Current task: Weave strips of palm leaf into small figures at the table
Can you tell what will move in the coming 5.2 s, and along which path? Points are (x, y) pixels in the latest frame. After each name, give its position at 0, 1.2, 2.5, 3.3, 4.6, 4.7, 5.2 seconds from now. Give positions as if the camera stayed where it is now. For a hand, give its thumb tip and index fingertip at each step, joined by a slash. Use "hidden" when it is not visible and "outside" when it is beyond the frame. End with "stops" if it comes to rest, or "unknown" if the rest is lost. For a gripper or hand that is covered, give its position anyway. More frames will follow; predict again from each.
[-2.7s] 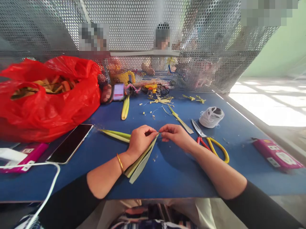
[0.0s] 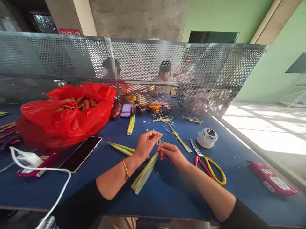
pale green palm leaf strips bundle: (149, 165) (146, 153) (145, 147) (146, 144) (143, 150) (143, 150) (143, 153)
scissors with red and yellow handles: (203, 160) (203, 160) (210, 163) (173, 168) (177, 165) (173, 166) (173, 166)
left hand: (162, 136)/(160, 138) (159, 142)/(157, 144) (157, 138)/(155, 140) (153, 139)/(153, 132) (156, 137)/(153, 137) (155, 137)/(153, 136) (148, 129)/(150, 135)
right hand: (158, 149)/(158, 152) (167, 140)/(167, 141) (201, 168)/(200, 160) (183, 156)/(166, 170) (175, 160)/(177, 162) (160, 149)/(160, 148) (161, 124)/(160, 121)

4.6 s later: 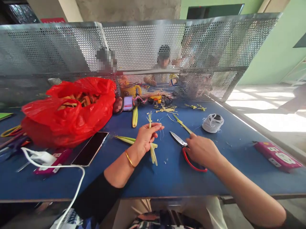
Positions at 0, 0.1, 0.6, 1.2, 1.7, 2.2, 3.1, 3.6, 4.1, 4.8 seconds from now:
pale green palm leaf strips bundle: (152, 140) (151, 139) (152, 143) (159, 142) (181, 116) (165, 128) (168, 140) (166, 141) (166, 139) (169, 138)
left hand: (163, 126)/(160, 126) (162, 126)/(160, 125) (153, 119)/(156, 125) (156, 124)/(162, 122) (163, 129)/(168, 129) (165, 129)/(168, 133) (175, 141)/(175, 144) (171, 140)/(173, 144) (170, 142)/(172, 146) (167, 137)/(171, 137)
right hand: (184, 147)/(185, 148) (167, 137)/(168, 136) (165, 114)/(164, 111) (160, 136)/(155, 135) (172, 120)/(172, 123) (170, 121)/(169, 127) (165, 129)/(167, 127) (163, 132)/(167, 131) (164, 131)/(163, 127) (165, 131)/(169, 135)

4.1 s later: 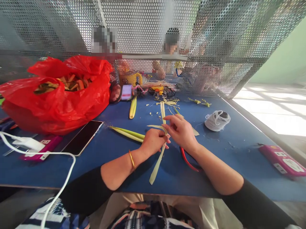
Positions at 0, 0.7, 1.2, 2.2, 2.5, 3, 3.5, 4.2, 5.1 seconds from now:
pale green palm leaf strips bundle: (164, 134) (168, 133) (158, 126) (165, 132) (164, 130) (154, 127) (154, 122) (155, 122) (157, 129)
left hand: (168, 137)/(170, 142) (166, 132)/(170, 132) (161, 122)/(164, 121) (169, 131)/(172, 135) (164, 127)/(170, 132) (158, 118)/(161, 120) (157, 117)/(160, 118) (156, 116)/(160, 118) (161, 123)/(163, 125)
right hand: (163, 125)/(163, 121) (164, 126)/(168, 130) (159, 131)/(163, 131) (168, 122)/(172, 127) (170, 119)/(174, 125) (158, 129)/(161, 135) (159, 130)/(160, 135) (163, 134)/(166, 140) (159, 139)/(157, 141)

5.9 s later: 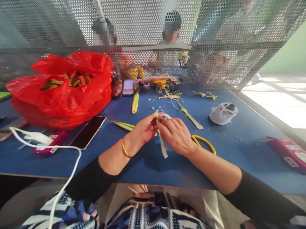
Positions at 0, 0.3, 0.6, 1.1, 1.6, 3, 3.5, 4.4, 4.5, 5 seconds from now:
pale green palm leaf strips bundle: (159, 125) (161, 122) (164, 119) (165, 119) (165, 118) (165, 118) (164, 119) (170, 123) (169, 122) (170, 120)
left hand: (161, 116)/(162, 115) (165, 117)/(165, 117) (166, 119)/(169, 118) (165, 118)/(170, 117) (164, 116)/(168, 114) (162, 117)/(167, 118) (162, 116)/(165, 118) (175, 121)/(171, 128) (173, 119)/(169, 124) (175, 125)/(172, 121)
right hand: (160, 128)/(158, 127) (164, 123)/(161, 124) (171, 115)/(171, 120) (171, 114)/(169, 117) (170, 116)/(171, 118) (171, 114)/(169, 117) (169, 118)/(165, 115) (169, 117)/(172, 122) (170, 118)/(172, 123) (172, 117)/(176, 124)

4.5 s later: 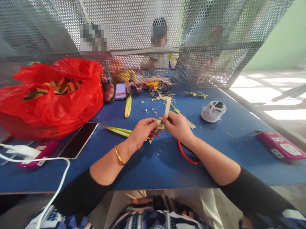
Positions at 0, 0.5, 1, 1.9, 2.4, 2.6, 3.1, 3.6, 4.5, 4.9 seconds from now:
pale green palm leaf strips bundle: (161, 124) (161, 122) (155, 120) (158, 120) (158, 121) stops
left hand: (164, 121)/(161, 126) (166, 126)/(163, 122) (159, 119)/(157, 118) (161, 120)/(152, 119) (162, 120)/(154, 119) stops
right hand: (162, 119)/(164, 124) (164, 118)/(168, 125) (163, 120)/(162, 117) (162, 117)/(165, 122) (163, 119)/(164, 124) (163, 119)/(164, 124) (164, 121)/(163, 125) (161, 119)/(158, 117) (163, 119)/(162, 122) (163, 120)/(163, 123)

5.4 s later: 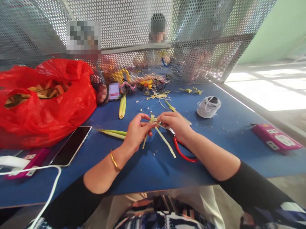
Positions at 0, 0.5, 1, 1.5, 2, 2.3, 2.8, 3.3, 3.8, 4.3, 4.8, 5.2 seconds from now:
pale green palm leaf strips bundle: (153, 122) (153, 122) (154, 122) (154, 122) (163, 136) (165, 135) (155, 124) (146, 117) (147, 118) (147, 118) (147, 118) (153, 123)
left hand: (161, 123)/(149, 120) (161, 123)/(150, 120) (162, 125)/(152, 120) (160, 123)/(151, 119) (165, 138)/(162, 128) (168, 142)/(168, 140) (162, 127)/(160, 125) (154, 119)/(150, 117) (154, 120)/(153, 117) (153, 117)/(151, 116) (150, 113)/(153, 116) (158, 119)/(159, 125)
right hand: (158, 120)/(158, 123) (155, 119)/(155, 123) (154, 120)/(155, 126) (157, 120)/(160, 119) (153, 128)/(160, 132) (157, 109)/(163, 116) (163, 104)/(166, 106) (154, 124)/(161, 132) (147, 132)/(149, 133) (147, 141)/(148, 144) (155, 117)/(158, 120) (151, 117)/(154, 123)

